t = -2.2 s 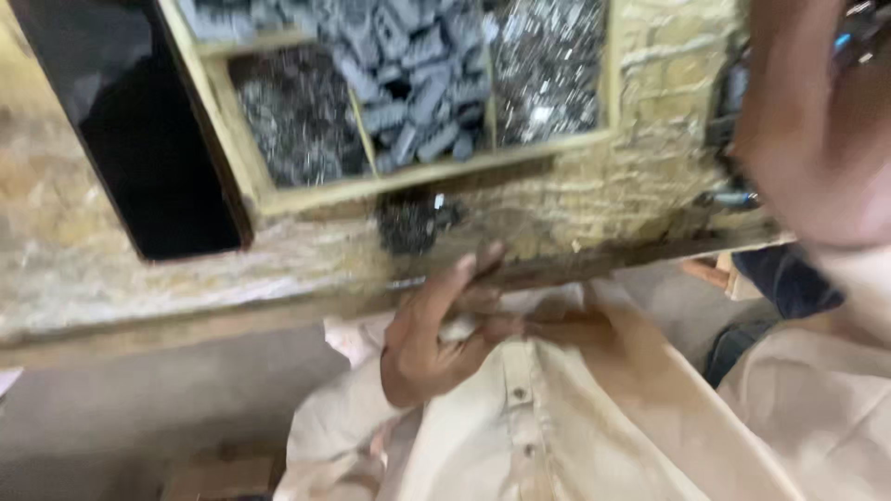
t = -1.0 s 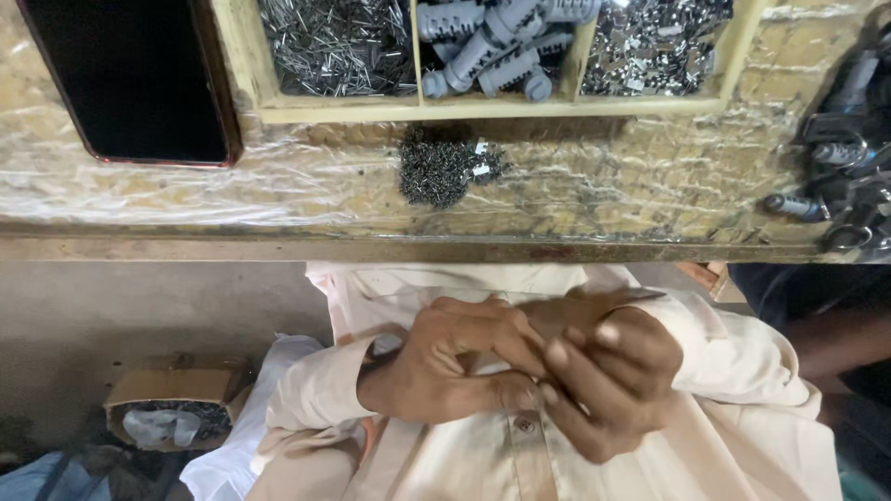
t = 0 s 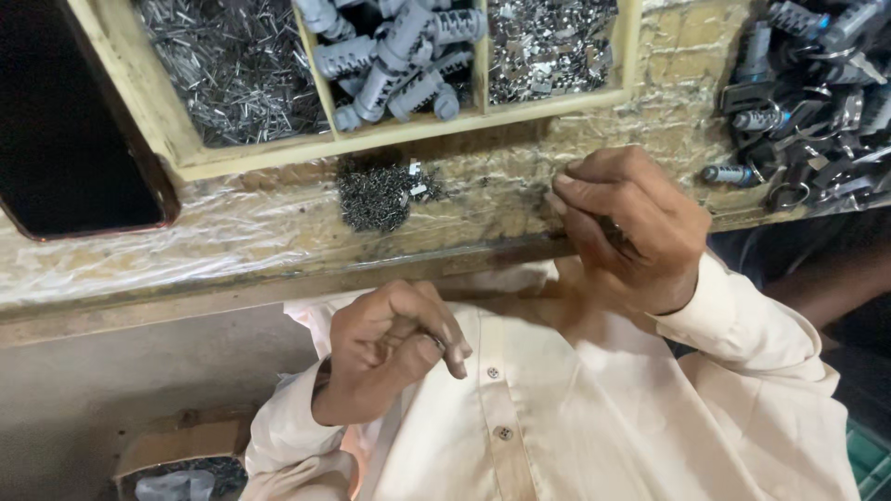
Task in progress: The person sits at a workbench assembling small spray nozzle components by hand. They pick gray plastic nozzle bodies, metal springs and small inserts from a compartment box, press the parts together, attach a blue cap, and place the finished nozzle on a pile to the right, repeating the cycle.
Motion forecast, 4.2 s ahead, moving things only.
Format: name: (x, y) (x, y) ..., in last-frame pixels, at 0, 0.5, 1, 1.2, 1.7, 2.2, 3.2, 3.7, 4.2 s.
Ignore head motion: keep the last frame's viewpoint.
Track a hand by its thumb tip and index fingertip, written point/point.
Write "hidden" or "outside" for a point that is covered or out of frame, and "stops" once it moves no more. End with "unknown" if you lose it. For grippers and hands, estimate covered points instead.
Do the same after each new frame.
small metal insert: (441, 345) (454, 325) (453, 330) (439, 334) (458, 320) (500, 306) (509, 307) (479, 239) (504, 222)
left hand: (436, 337)/(444, 330) (455, 325)/(455, 318) (442, 327)/(448, 320) (439, 330)/(447, 325) (453, 319)/(458, 307) (485, 310)/(481, 299) (500, 317)/(495, 309) (469, 248)/(469, 240) (496, 232)/(493, 223)
right hand: (572, 208)/(574, 197) (521, 241)/(504, 192) (597, 213)/(628, 166) (592, 198)/(605, 183) (562, 197)/(557, 180) (532, 310)/(525, 305) (533, 299)/(537, 291) (334, 149)/(311, 110) (428, 44)/(341, 6)

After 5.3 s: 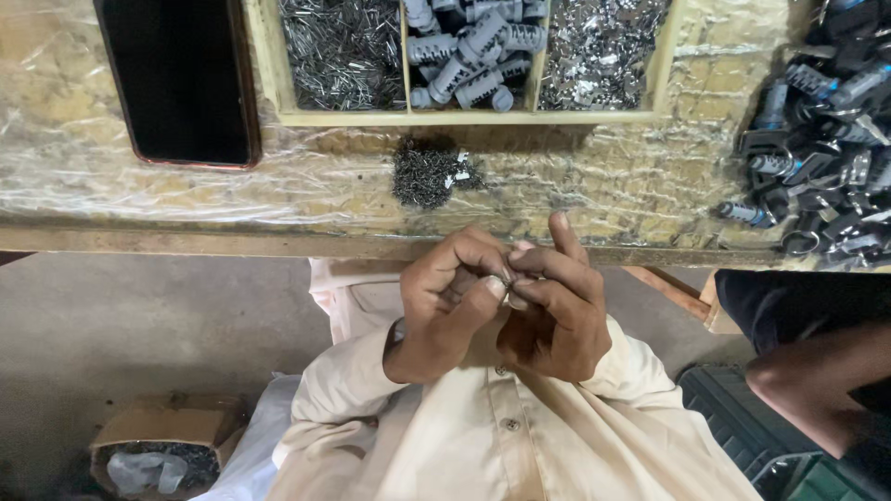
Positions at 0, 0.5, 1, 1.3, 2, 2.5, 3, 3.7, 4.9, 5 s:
gray slotted cylinder body: hidden hidden hidden hidden hidden hidden hidden (536, 299) (501, 306) (492, 335)
small metal insert: (504, 288) (507, 293) (514, 294) (514, 301) (521, 294) (491, 247) (503, 268) (515, 304) hidden hidden
left hand: (496, 282)/(500, 275) (499, 296)/(505, 290) (503, 298)/(508, 290) (503, 301)/(508, 294) (506, 297)/(507, 288) (475, 248)/(486, 242) (491, 274)/(497, 267) (505, 309)/(499, 306) (511, 308)/(509, 278) (508, 330)/(511, 308)
right hand: (521, 287)/(536, 281) (497, 306)/(522, 288) (524, 296)/(541, 287) (518, 312)/(536, 288) (535, 294)/(550, 283) (448, 173)/(435, 154) outside (543, 313)/(543, 280) (523, 327)/(516, 295) (592, 228)/(575, 176)

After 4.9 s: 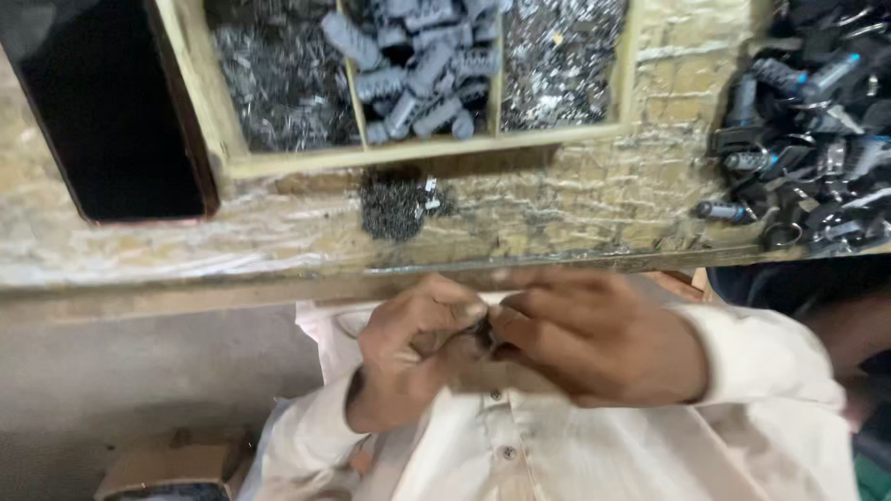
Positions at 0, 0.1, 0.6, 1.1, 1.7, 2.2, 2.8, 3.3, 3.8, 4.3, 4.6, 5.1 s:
gray slotted cylinder body: (483, 331) (480, 357) (508, 298) (492, 304) (482, 341) (467, 300) (484, 310) (489, 336) (494, 360) (455, 335) (455, 310) hidden
blue cap: hidden hidden hidden hidden hidden (523, 297) (497, 310) (476, 348) (504, 360) (462, 334) (466, 308) (489, 324)
left hand: (496, 328)/(490, 300) (496, 349)/(496, 328) (498, 311)/(492, 308) (484, 307)/(488, 300) (471, 356)/(466, 347) (468, 306)/(456, 303) (473, 316)/(467, 313) (467, 354)/(462, 311) (501, 361)/(499, 334) (469, 337)/(465, 313) (462, 311)/(453, 292) (488, 340)/(479, 305)
right hand: (506, 354)/(496, 322) (566, 249)/(543, 199) outside (636, 63)/(622, 39) (611, 230)/(620, 196) (539, 310)/(530, 267) (512, 326)/(515, 294) (491, 363)/(501, 343) (548, 348)/(570, 306) (693, 248)/(751, 172) (554, 334)/(561, 300) (552, 331)/(541, 309)

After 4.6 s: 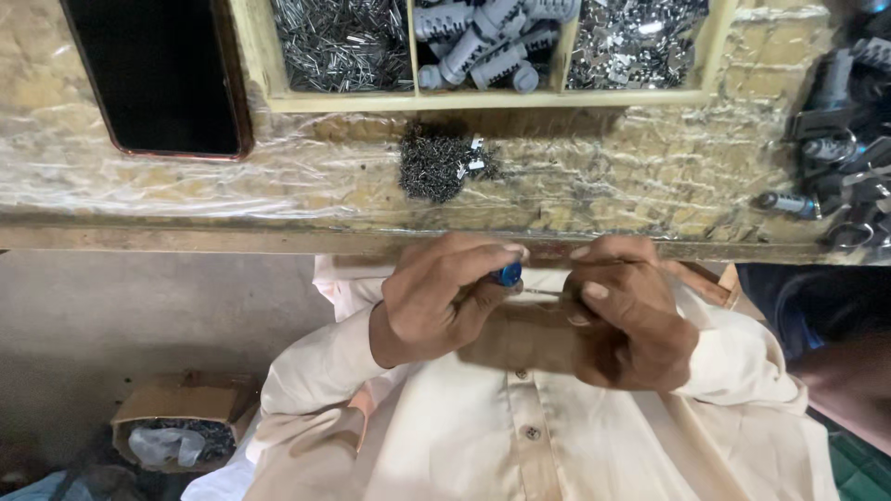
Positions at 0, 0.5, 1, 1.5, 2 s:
blue cap: (510, 274) (533, 293) hidden hidden hidden
left hand: (503, 278)/(500, 255) (527, 310)/(527, 270) (556, 278)/(538, 204) (532, 282)/(523, 245) (537, 278)/(527, 250)
right hand: (592, 312)/(612, 275) (590, 309)/(591, 282) unknown

